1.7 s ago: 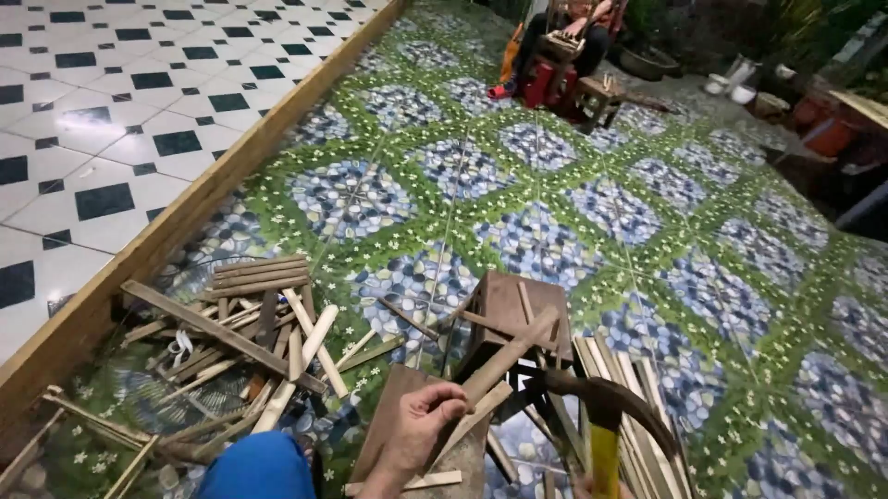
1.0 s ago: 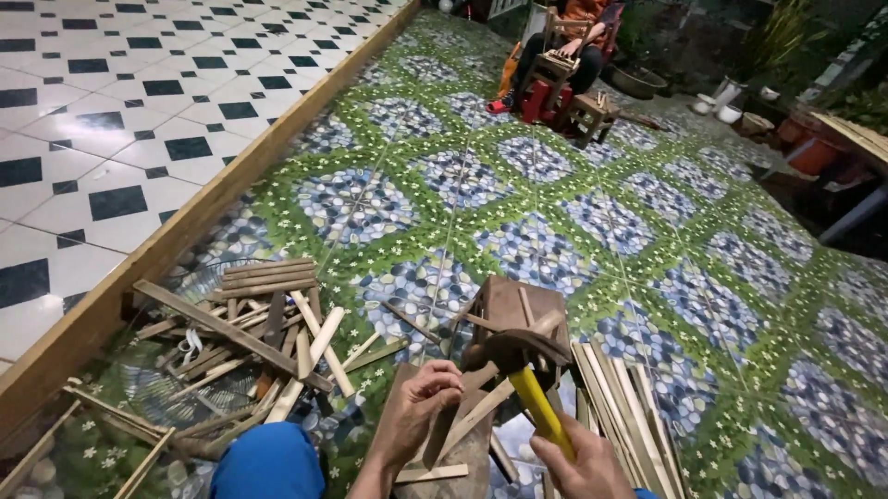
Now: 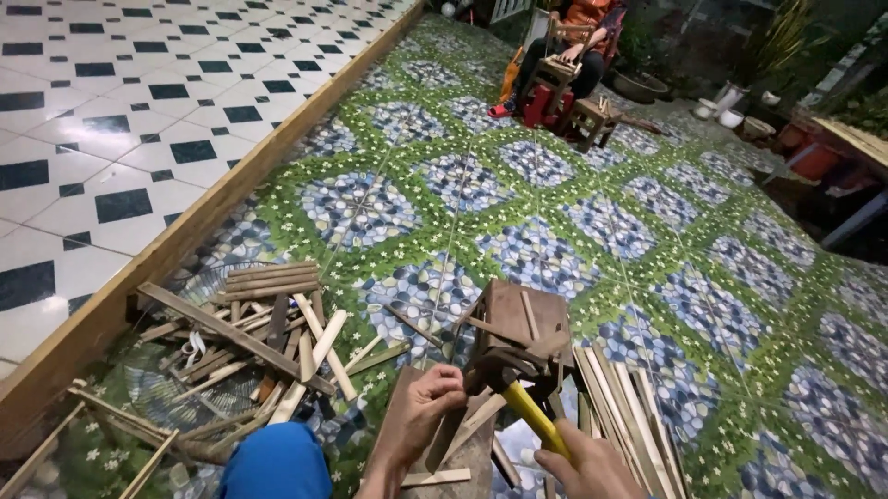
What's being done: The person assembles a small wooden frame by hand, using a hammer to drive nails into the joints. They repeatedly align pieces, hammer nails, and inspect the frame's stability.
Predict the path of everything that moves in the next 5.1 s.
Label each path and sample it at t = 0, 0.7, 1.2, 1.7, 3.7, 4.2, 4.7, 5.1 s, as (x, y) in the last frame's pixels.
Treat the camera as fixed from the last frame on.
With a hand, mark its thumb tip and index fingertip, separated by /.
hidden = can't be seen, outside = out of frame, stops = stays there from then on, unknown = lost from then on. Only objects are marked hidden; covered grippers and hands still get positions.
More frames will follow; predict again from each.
claw hammer with yellow and black handle: (524, 405) (521, 404) (527, 413) (551, 406) (505, 498) stops
flat brown wooden frame slat: (516, 367) (506, 375) (495, 396) (473, 418) hidden (543, 486) (547, 425) (525, 405)
narrow dark wooden frame leg: (444, 437) (442, 436) hidden hidden hidden (463, 430) (471, 434) (466, 445)
left hand: (466, 394)/(471, 406) (463, 397)/(463, 406) (472, 406)/(472, 408) (468, 413)/(477, 402) unknown
right hand: (538, 458)/(546, 453) (532, 458)/(538, 455) (541, 465)/(541, 448) (556, 463)/(561, 430) outside outside/(536, 495) (556, 424)/(541, 409) (540, 396)/(534, 390)

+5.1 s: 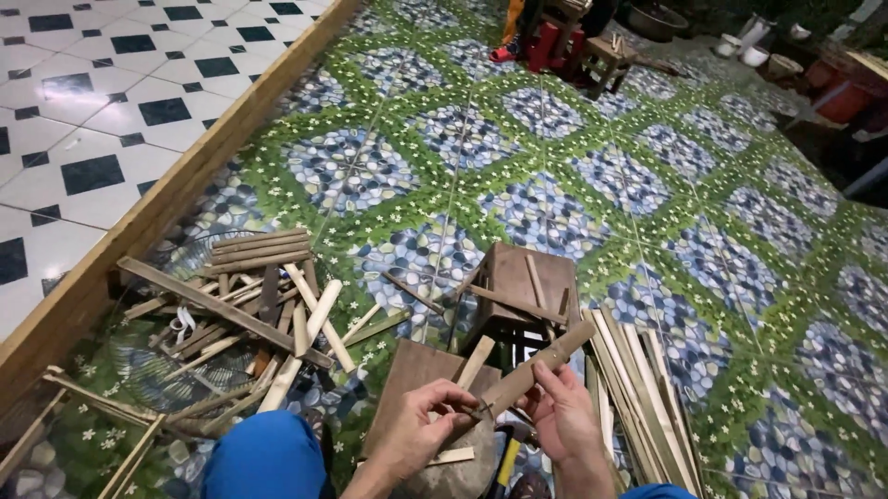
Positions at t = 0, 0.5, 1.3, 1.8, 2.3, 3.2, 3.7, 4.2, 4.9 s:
flat brown wooden frame slat: (527, 377) (527, 367) (526, 371) (530, 370) (529, 371) (524, 350) (533, 354) (534, 355) (527, 351)
narrow dark wooden frame leg: (465, 420) (462, 418) (462, 421) (462, 420) (462, 421) (480, 417) stops
left hand: (464, 422)/(476, 409) (457, 420)/(474, 408) (460, 423)/(474, 409) (461, 419)/(477, 413) (464, 420)/(477, 414) (477, 434)/(507, 401) (474, 434)/(507, 391) (477, 432)/(506, 388) (479, 435)/(512, 400)
right hand: (543, 367)/(536, 360) (535, 362)/(531, 356) (535, 362)/(529, 359) (539, 362)/(534, 359) (538, 361)/(535, 360) (521, 351)/(518, 346) (532, 353)/(529, 350) (532, 357)/(529, 353) (525, 354)/(520, 344)

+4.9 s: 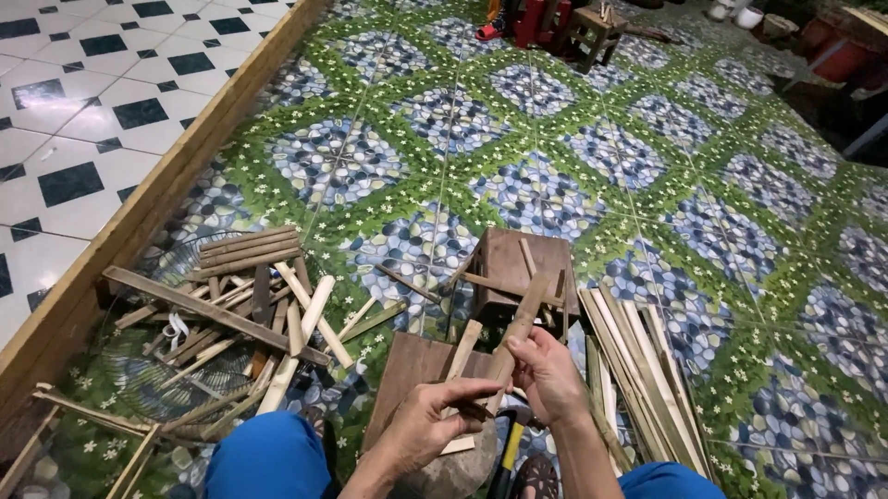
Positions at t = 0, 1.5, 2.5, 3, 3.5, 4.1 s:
claw hammer with yellow and black handle: (512, 445) (512, 445) (512, 445) (543, 429) (593, 404) (503, 330)
flat brown wooden frame slat: (515, 340) (508, 327) (488, 332) (481, 330) (475, 329) (469, 339)
left hand: (469, 427)/(500, 390) (483, 434)/(508, 403) (477, 428)/(488, 417) unknown
right hand: (513, 342)/(509, 332) (508, 340)/(505, 318) (495, 477)/(504, 480) unknown

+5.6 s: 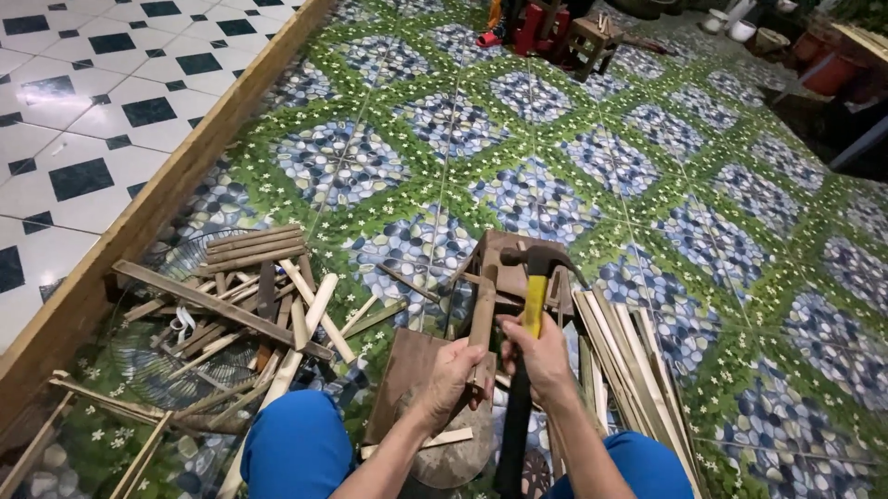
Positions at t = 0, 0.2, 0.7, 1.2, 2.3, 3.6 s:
claw hammer with yellow and black handle: (531, 316) (545, 325) (513, 369) (520, 403) (513, 401) (495, 412)
flat brown wooden frame slat: (481, 323) (481, 308) (475, 315) (470, 307) (467, 311) (476, 317)
narrow dark wooden frame leg: (476, 391) (478, 384) (471, 382) hidden hidden (442, 413)
right hand: (507, 326)/(504, 320) (522, 344)/(526, 347) (509, 396)/(504, 393) (544, 439)/(547, 404) (536, 442)/(538, 406) (528, 451)/(532, 417)

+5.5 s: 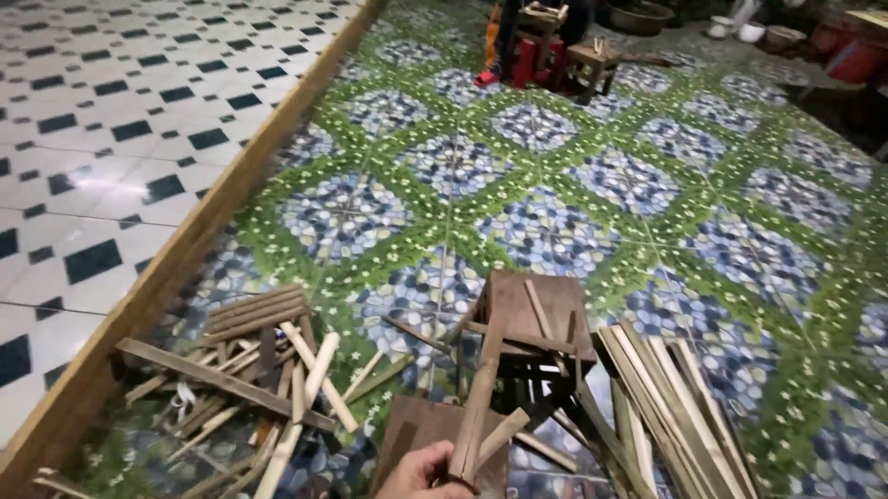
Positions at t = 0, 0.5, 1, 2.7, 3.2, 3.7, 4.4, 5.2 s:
flat brown wooden frame slat: (480, 395) (515, 412) (496, 437) (482, 406) (472, 418) (462, 423) (493, 442) (457, 388)
narrow dark wooden frame leg: hidden (469, 480) (461, 495) (412, 455) hidden hidden outside outside
pale bamboo strip: (495, 439) (495, 439) (495, 439) (518, 408) (509, 426) (496, 419) (525, 460) (460, 472)
right hand: (543, 473)/(576, 439) (505, 426)/(498, 398) (514, 439)/(504, 431) (499, 397)/(501, 390) (492, 410)/(492, 398) (475, 426)/(478, 414) (528, 403)/(524, 401) (460, 473)/(473, 448)

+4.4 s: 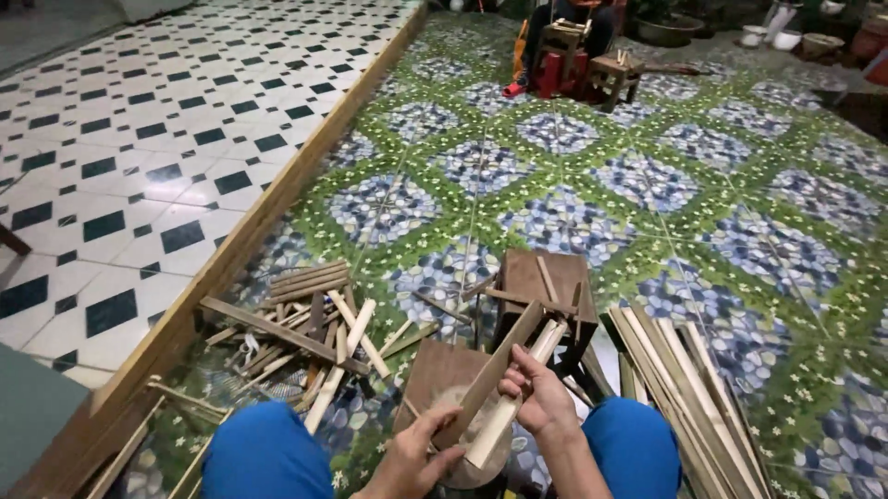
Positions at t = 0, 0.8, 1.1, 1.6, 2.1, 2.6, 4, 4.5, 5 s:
claw hammer with yellow and black handle: hidden hidden hidden hidden hidden hidden outside (543, 486) (571, 469)
flat brown wooden frame slat: (488, 374) (459, 329) (478, 361) (482, 360) (471, 360) (489, 340) (419, 390) (385, 366) (429, 374)
narrow dark wooden frame leg: (419, 420) (402, 430) (400, 437) (390, 436) (383, 434) (408, 409) (454, 347) (431, 365) (464, 363)
pale bamboo strip: (516, 392) (468, 429) (489, 441) stops
left hand: (458, 453)/(455, 411) (399, 345)/(414, 338) (376, 330)/(434, 358) (409, 377)/(413, 366) (409, 363)/(415, 357) (420, 356)/(433, 330) (433, 347)/(442, 356) (382, 374)/(388, 360) (429, 372)/(444, 359)
right hand: (521, 349)/(518, 349) (470, 432)/(482, 411) (506, 358)/(488, 350) (515, 353)/(506, 356) (511, 361)/(506, 360) (514, 329)/(506, 327) (575, 459)/(579, 464) unknown

